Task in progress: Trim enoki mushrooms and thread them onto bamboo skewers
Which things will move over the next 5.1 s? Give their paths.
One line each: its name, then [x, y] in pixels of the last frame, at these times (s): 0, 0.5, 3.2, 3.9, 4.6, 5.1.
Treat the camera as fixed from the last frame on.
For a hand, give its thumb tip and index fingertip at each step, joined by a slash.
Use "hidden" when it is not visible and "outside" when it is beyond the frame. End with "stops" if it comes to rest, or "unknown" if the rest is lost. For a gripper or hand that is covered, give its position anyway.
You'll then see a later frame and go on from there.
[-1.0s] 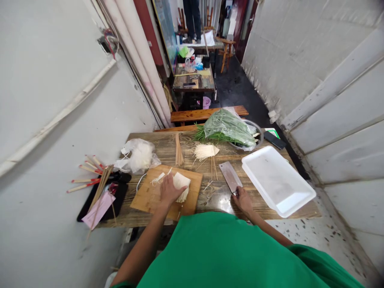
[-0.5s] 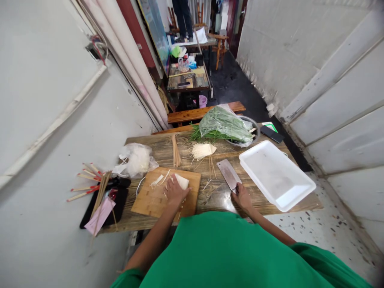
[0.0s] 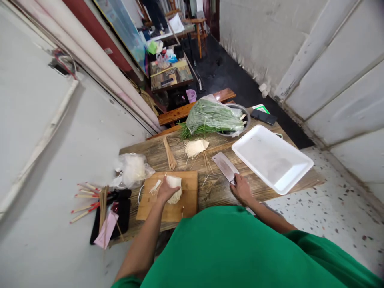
steel cleaver: [226, 167] [229, 172] [207, 172] [186, 173] stops
left hand: [179, 187]/[166, 176] [182, 189]/[167, 182] [163, 188]/[163, 190] [176, 182]/[168, 179] [180, 180]/[170, 175] [180, 180]/[171, 175]
right hand: [232, 184]/[235, 175] [239, 186]/[239, 175] [216, 183]/[216, 183] [194, 176]/[197, 177] stops

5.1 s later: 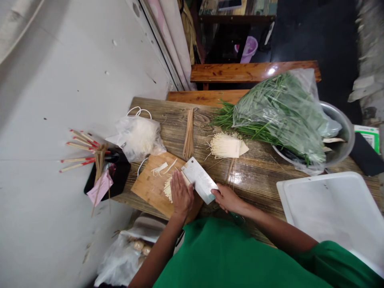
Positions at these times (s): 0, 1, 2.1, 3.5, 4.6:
steel cleaver: [201, 181] hidden [194, 175] [194, 182] hidden
left hand: [191, 185]/[181, 172] [190, 184]/[181, 172] [189, 184]/[180, 173] [192, 185]/[178, 174] [184, 190]/[168, 179]

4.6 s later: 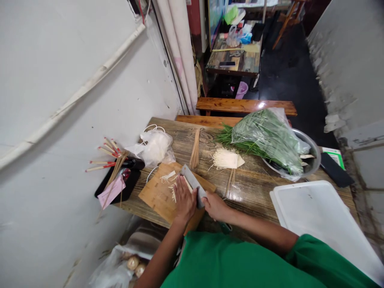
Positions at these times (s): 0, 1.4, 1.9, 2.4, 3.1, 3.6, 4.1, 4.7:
steel cleaver: hidden [154, 194] [158, 180] [243, 208] [255, 200] [257, 198] [255, 193] [255, 193]
fan-shaped enoki mushroom cluster: [182, 187] hidden [150, 195] [154, 194] [157, 198] [152, 198] [143, 215] [131, 218]

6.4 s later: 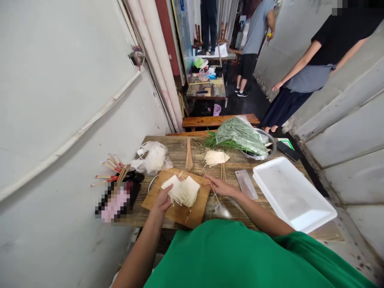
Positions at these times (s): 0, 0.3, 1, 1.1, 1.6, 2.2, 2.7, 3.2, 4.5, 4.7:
fan-shaped enoki mushroom cluster: [175, 189] [173, 189] [177, 193] [176, 193] [176, 196] [172, 201] [170, 200] [171, 204] [184, 206] [183, 207]
bamboo skewer: [205, 174] [201, 177] [184, 164] [184, 163] [183, 165] [185, 166] [182, 176] [202, 180] [215, 189] [214, 188]
left hand: [175, 185]/[179, 179] [173, 182]/[179, 176] [174, 183]/[182, 174] [174, 184]/[181, 175] [170, 191]/[180, 174] [172, 199]/[177, 176] [165, 188]/[176, 176] [164, 192]/[173, 181] [175, 197]/[183, 188] [176, 197]/[183, 189]
right hand: [209, 185]/[203, 177] [205, 180]/[200, 179] [182, 179]/[185, 177] [182, 181]/[185, 178] [177, 187]/[184, 185] [175, 191]/[183, 190] [187, 185]/[180, 176] [226, 180]/[204, 176] [232, 194]/[211, 185] [233, 194]/[211, 186]

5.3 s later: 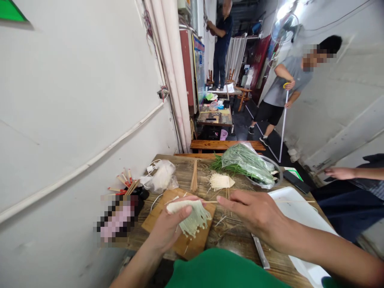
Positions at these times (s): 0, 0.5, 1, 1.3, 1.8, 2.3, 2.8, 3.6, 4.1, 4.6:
fan-shaped enoki mushroom cluster: [191, 216] [187, 222] [190, 224] [189, 225] [190, 227] [190, 227] [191, 228] [193, 233] [196, 236] [197, 234]
bamboo skewer: [222, 202] [235, 219] [228, 219] [228, 221] [231, 222] [243, 222] [242, 221] [243, 226] [243, 226] [240, 225]
left hand: [192, 208]/[195, 200] [195, 221]/[195, 216] [191, 220]/[188, 216] [192, 220]/[190, 216] [194, 222]/[193, 218] [199, 223]/[197, 218] [200, 225]/[199, 220] [203, 232]/[205, 226] stops
right hand: [241, 208]/[218, 201] [242, 229]/[221, 215] [236, 227]/[217, 215] [237, 229]/[216, 218] [236, 232]/[217, 218] [240, 231]/[220, 218] [239, 231]/[218, 217] [239, 239]/[221, 225] [238, 236]/[222, 227] [237, 232]/[220, 226]

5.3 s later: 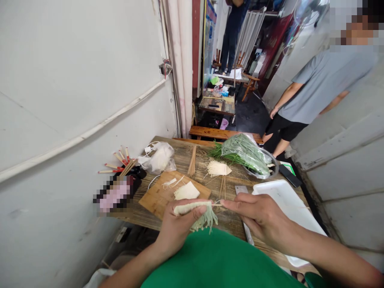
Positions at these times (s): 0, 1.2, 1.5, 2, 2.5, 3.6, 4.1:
fan-shaped enoki mushroom cluster: [198, 214] [201, 218] [203, 218] [204, 216] [204, 215] [203, 214] [206, 217]
bamboo skewer: [228, 206] [222, 207] [222, 208] [220, 203] [220, 203] [219, 202] [222, 205]
right hand: [240, 210]/[220, 206] [239, 210]/[219, 211] [239, 211]/[219, 213] [237, 208]/[219, 208] [237, 206]/[221, 210] [232, 204]/[213, 202] [238, 207]/[222, 214]

